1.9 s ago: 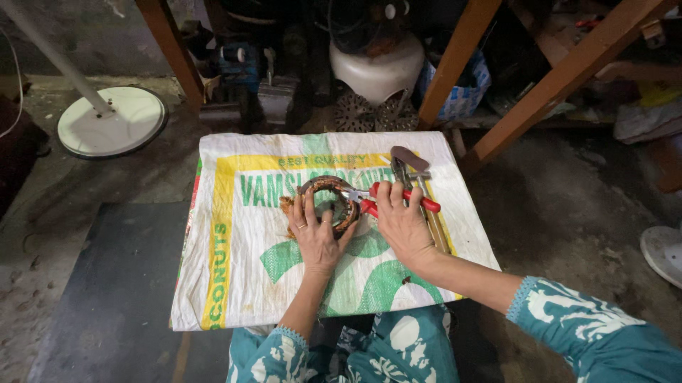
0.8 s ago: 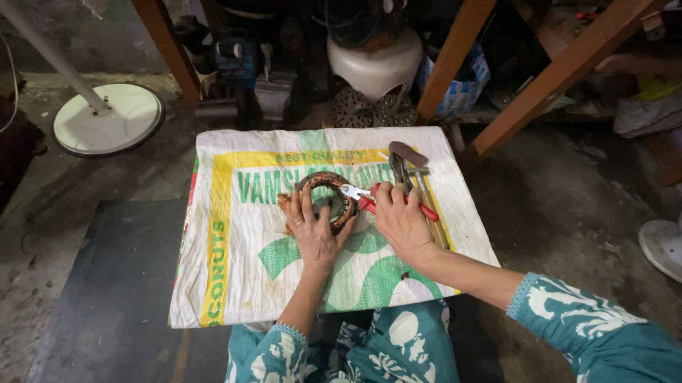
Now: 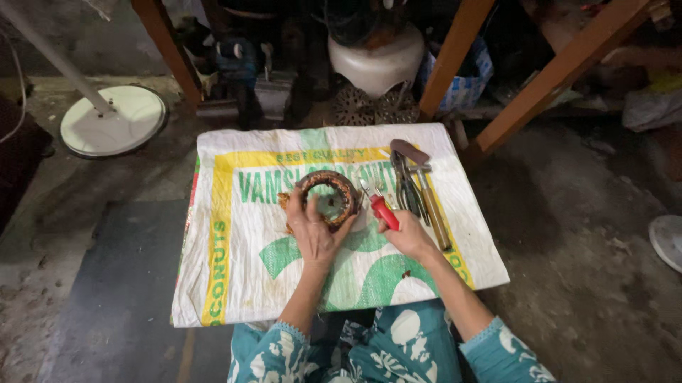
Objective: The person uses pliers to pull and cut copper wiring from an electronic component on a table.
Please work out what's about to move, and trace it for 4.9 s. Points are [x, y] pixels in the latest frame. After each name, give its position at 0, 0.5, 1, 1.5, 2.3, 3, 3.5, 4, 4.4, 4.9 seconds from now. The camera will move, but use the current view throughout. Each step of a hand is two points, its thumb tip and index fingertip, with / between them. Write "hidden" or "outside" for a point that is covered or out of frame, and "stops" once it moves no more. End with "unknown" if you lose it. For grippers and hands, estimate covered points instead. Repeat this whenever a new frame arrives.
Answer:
ring-shaped motor stator with copper windings: [325, 200] [327, 198] [327, 193] [328, 192] [326, 191] [329, 196] [338, 202] [337, 207] [341, 197] [334, 195]
left hand: [354, 217]/[314, 190] [296, 207]/[282, 190] [293, 204]/[277, 189] [297, 201]/[293, 192] [297, 204]/[292, 191] [319, 189]/[313, 162] [328, 208]/[322, 176] [323, 213]/[318, 187] [328, 206]/[323, 182] [332, 213]/[319, 177]
right hand: [388, 234]/[383, 233] [364, 226]/[378, 213] [365, 204]/[371, 194] [367, 205]/[371, 200] [360, 206]/[365, 202] [362, 206]/[365, 202] [354, 208]/[368, 192] [350, 210]/[363, 187] [347, 201]/[360, 177] [339, 197]/[345, 184]

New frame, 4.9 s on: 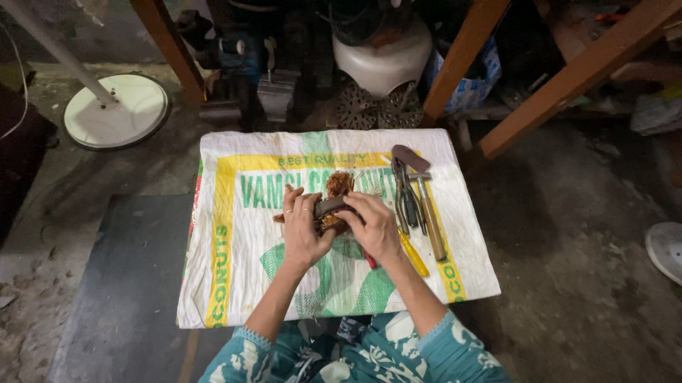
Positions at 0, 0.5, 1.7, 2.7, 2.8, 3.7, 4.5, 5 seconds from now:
left hand: [331, 227]/[318, 193] [338, 219]/[317, 186] [341, 224]/[309, 183] [322, 212]/[314, 194] [322, 214]/[315, 195] [290, 221]/[265, 223] [304, 230]/[291, 190] [332, 226]/[286, 195]
right hand: [338, 213]/[344, 200] [351, 201]/[349, 195] [379, 201]/[380, 198] [368, 195]/[365, 194] [367, 188]/[364, 188] [351, 212]/[348, 201] [366, 213]/[368, 212] [361, 202]/[386, 189]

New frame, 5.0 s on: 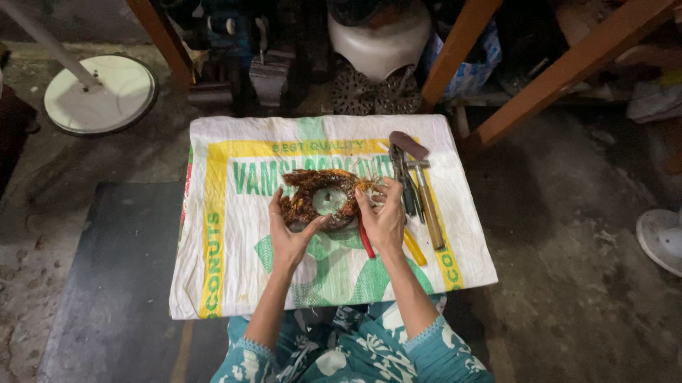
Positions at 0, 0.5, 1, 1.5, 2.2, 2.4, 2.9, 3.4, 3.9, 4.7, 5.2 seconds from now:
ring-shaped motor stator with copper windings: [328, 200] [326, 201] [328, 201] [328, 199] [328, 198] [326, 197] [323, 197] [327, 197] [325, 195] [331, 188] [335, 178]
left hand: [326, 217]/[279, 185] [298, 217]/[281, 191] [314, 195]/[281, 170] [319, 173]/[301, 172] [327, 185]/[294, 160] [340, 216]/[316, 192] [348, 228]/[330, 204] [341, 224]/[334, 214] [331, 220]/[331, 210] [324, 168]/[307, 152] [324, 170]/[322, 162]
right hand: [356, 192]/[381, 178] [349, 205]/[366, 180] [352, 205]/[365, 179] [351, 183]/[365, 176] [336, 180]/[341, 167] [337, 179]/[341, 170] [335, 166]/[339, 165] [334, 146]/[330, 143] [385, 165]/[380, 167] [345, 205]/[355, 188] [345, 203]/[355, 194]

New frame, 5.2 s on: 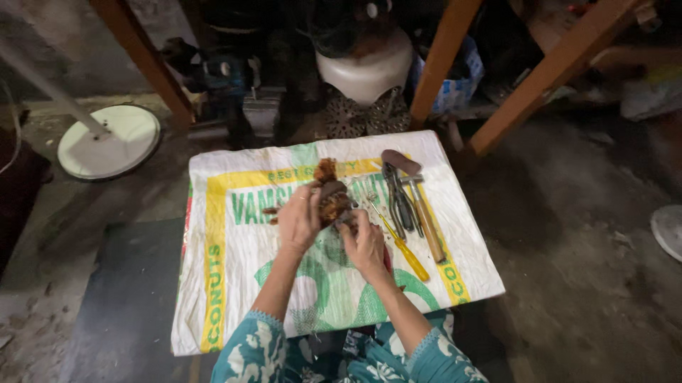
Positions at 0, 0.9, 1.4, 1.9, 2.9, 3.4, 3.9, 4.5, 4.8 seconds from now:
ring-shaped motor stator with copper windings: [329, 200] [320, 207] [318, 206] [318, 210] [317, 204] [321, 209] [324, 207] [321, 209] [330, 208]
left hand: [317, 193]/[315, 186] [295, 193]/[299, 192] [295, 191]/[298, 190] [292, 195]/[295, 195] [291, 181]/[297, 184] [317, 188]/[298, 168] [350, 190]/[296, 167] [325, 206]/[301, 169] [346, 202]/[344, 162]
right hand: [342, 223]/[350, 215] [347, 230]/[350, 218] [349, 250]/[365, 234] stops

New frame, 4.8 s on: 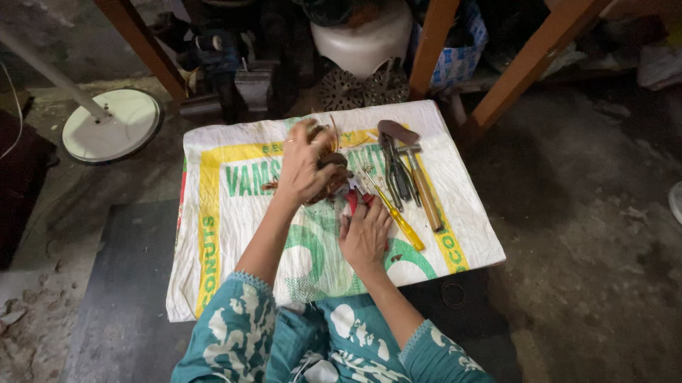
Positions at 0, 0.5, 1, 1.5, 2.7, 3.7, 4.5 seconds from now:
ring-shaped motor stator with copper windings: [322, 177] [318, 177] [312, 177] stops
red-handled cutting pliers: [358, 200] [358, 200] [352, 212] [352, 212] [348, 201] [347, 204] [346, 198]
left hand: [338, 170]/[335, 128] [337, 161]/[318, 144] [327, 153]/[307, 141] [324, 152]/[305, 142] stops
right hand: [343, 218]/[362, 205] [343, 217]/[360, 208] [362, 228]/[367, 212] [363, 237]/[364, 216] [343, 202]/[353, 201] [339, 206]/[344, 207] [337, 206]/[339, 206]

